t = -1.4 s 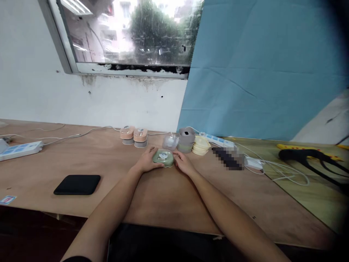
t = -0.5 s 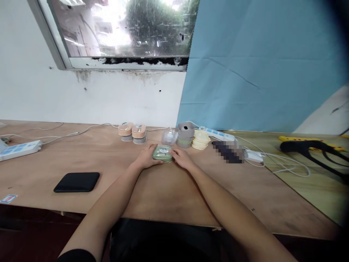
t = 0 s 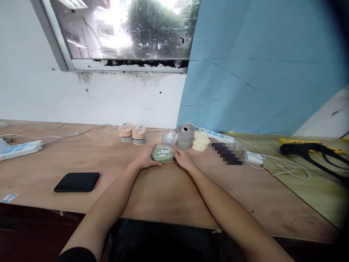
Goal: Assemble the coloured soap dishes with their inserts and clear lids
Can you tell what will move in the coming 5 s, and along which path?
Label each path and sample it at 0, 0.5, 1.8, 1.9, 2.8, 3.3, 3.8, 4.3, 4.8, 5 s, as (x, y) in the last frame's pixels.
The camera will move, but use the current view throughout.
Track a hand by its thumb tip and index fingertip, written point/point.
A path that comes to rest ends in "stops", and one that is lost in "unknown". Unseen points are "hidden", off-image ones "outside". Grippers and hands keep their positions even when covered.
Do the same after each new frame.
green soap dish with clear lid: (162, 154) (163, 151) (122, 123) (124, 123) stops
cream soap dish insert: (201, 137) (201, 137) (201, 137) (201, 137) (201, 137) (201, 137) (201, 136) (195, 129) (160, 160) (160, 161)
left hand: (162, 165)/(157, 144) (160, 164)/(157, 142) (127, 126)/(113, 120) (129, 128)/(114, 122) (121, 134)/(112, 130) (149, 156)/(148, 156) (147, 155)/(146, 154) (157, 158)/(157, 148) (153, 155)/(152, 148) (151, 157)/(152, 151)
right hand: (172, 150)/(172, 156) (173, 149)/(176, 157) (178, 149)/(177, 152) (178, 150)/(177, 152) (176, 149)/(176, 147) (205, 143)/(205, 140) (202, 145)/(203, 141) (196, 143)/(200, 142) (167, 157)/(175, 163) (170, 155)/(174, 157)

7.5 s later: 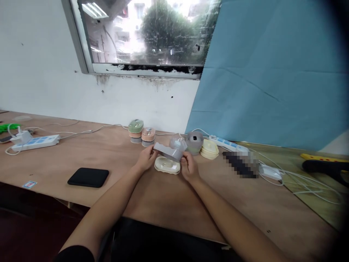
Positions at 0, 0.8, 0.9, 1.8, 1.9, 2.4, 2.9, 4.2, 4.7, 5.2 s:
grey soap dish: (168, 151) (168, 159) (168, 162) (167, 164) (166, 163) (166, 164) (166, 164) (166, 161) (157, 144) (150, 129)
clear plastic lid: (178, 142) (178, 142) (178, 142) (177, 143) (177, 143) (178, 141) (167, 148) (166, 157) (157, 141) (149, 127)
left hand: (157, 151)/(159, 148) (158, 153)/(160, 153) (159, 155)/(160, 155) (157, 157)/(157, 159) (157, 157)/(157, 159) (160, 156)/(157, 152) (161, 151)/(157, 142) (162, 172)/(160, 150) unknown
right hand: (183, 159)/(180, 157) (183, 159)/(176, 152) (182, 159)/(176, 155) (181, 151)/(181, 145) (180, 150)/(181, 146) (184, 150)/(186, 147) (180, 155)/(179, 152) (177, 155)/(178, 165) (178, 154)/(179, 163) (175, 156)/(177, 163)

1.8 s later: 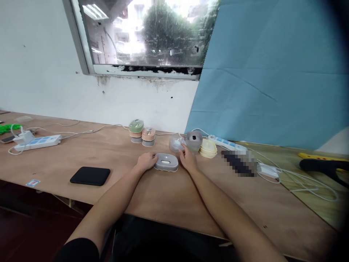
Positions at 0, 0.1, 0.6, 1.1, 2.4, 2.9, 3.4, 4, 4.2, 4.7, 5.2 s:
grey soap dish: (166, 162) (166, 162) (166, 162) (165, 162) (166, 159) (157, 143) (149, 128) stops
clear plastic lid: (177, 142) (177, 142) (177, 140) (167, 147) (166, 156) (157, 140) (149, 126) stops
left hand: (157, 156)/(157, 158) (157, 156)/(157, 158) (160, 154)/(156, 151) (161, 150)/(157, 141) (162, 171)/(160, 149) unknown
right hand: (180, 150)/(181, 144) (180, 149)/(180, 145) (183, 149)/(185, 146) (179, 153)/(178, 151) (177, 153)/(178, 163) (178, 153)/(179, 162) (175, 155)/(177, 162) (175, 155)/(176, 160) (178, 153)/(177, 153) (199, 147)/(199, 144) (206, 152)/(209, 149)

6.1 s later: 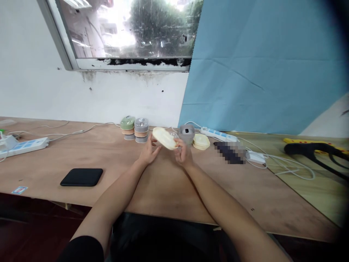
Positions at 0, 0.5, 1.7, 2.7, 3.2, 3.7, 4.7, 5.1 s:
cream soap dish insert: (165, 138) (163, 138) (167, 160) (166, 162) (166, 162) (166, 162) (166, 162) hidden
grey soap dish: (187, 132) (187, 132) (187, 132) (175, 128) (165, 143) (167, 151) (166, 156) (166, 156)
left hand: (161, 147)/(153, 134) (164, 149)/(160, 137) (160, 154)/(160, 153) (160, 147)/(155, 137) (154, 141)/(152, 138) (158, 148)/(160, 146) (159, 149)/(159, 150) (159, 151)/(157, 151)
right hand: (176, 149)/(176, 145) (172, 149)/(170, 149) (187, 141)/(189, 132) (181, 144)/(182, 140) (180, 144)/(176, 146) (180, 144)/(177, 145) (174, 149)/(174, 153) (174, 149)/(174, 152)

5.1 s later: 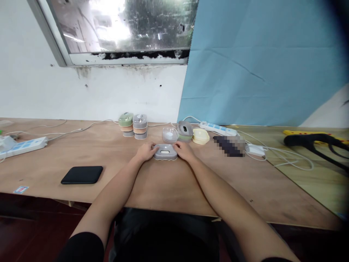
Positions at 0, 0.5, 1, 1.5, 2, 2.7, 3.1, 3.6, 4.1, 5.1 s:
clear plastic lid: (170, 134) (170, 134) (169, 135) (171, 134) (172, 133) (171, 137) (172, 137) (168, 136) (163, 138) (162, 149)
left hand: (159, 147)/(157, 147) (155, 147)/(156, 145) (150, 146)/(153, 142) (152, 147)/(154, 143) (155, 146)/(156, 144) (156, 146)/(156, 144) (156, 146)/(156, 144) (157, 145)/(153, 135) (156, 141)/(151, 130) (157, 143)/(155, 145)
right hand: (173, 145)/(173, 147) (176, 143)/(174, 137) (175, 141)/(175, 139) (176, 141)/(176, 139) (176, 141)/(175, 140) (176, 142)/(175, 141) (176, 143)/(177, 142) (172, 142)/(175, 142) (169, 143)/(174, 131) (169, 144)/(171, 145)

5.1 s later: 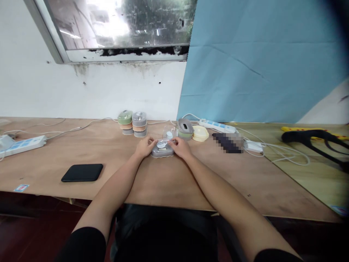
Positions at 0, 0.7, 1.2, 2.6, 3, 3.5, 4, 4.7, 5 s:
grey soap dish: (162, 151) (162, 151) (162, 152) (137, 145) (123, 140) (119, 138) (124, 138) stops
clear plastic lid: (162, 146) (162, 146) (162, 147) (136, 142) (123, 136) (119, 134) (124, 135) stops
cream soap dish insert: (200, 132) (200, 132) (200, 132) (200, 132) (200, 129) (200, 131) (214, 118) (162, 138) (161, 146)
left hand: (157, 141)/(154, 143) (155, 139)/(153, 146) (155, 140)/(151, 147) (153, 142)/(152, 140) (137, 138)/(138, 134) (134, 135)/(131, 128) (155, 139)/(156, 136) (152, 137)/(151, 132) (154, 139)/(153, 139)
right hand: (169, 141)/(171, 143) (169, 141)/(172, 145) (169, 142)/(171, 145) (175, 138)/(175, 136) (195, 132)/(196, 130) (197, 135)/(203, 133) (210, 130)/(212, 130) (170, 143)/(172, 145) unknown

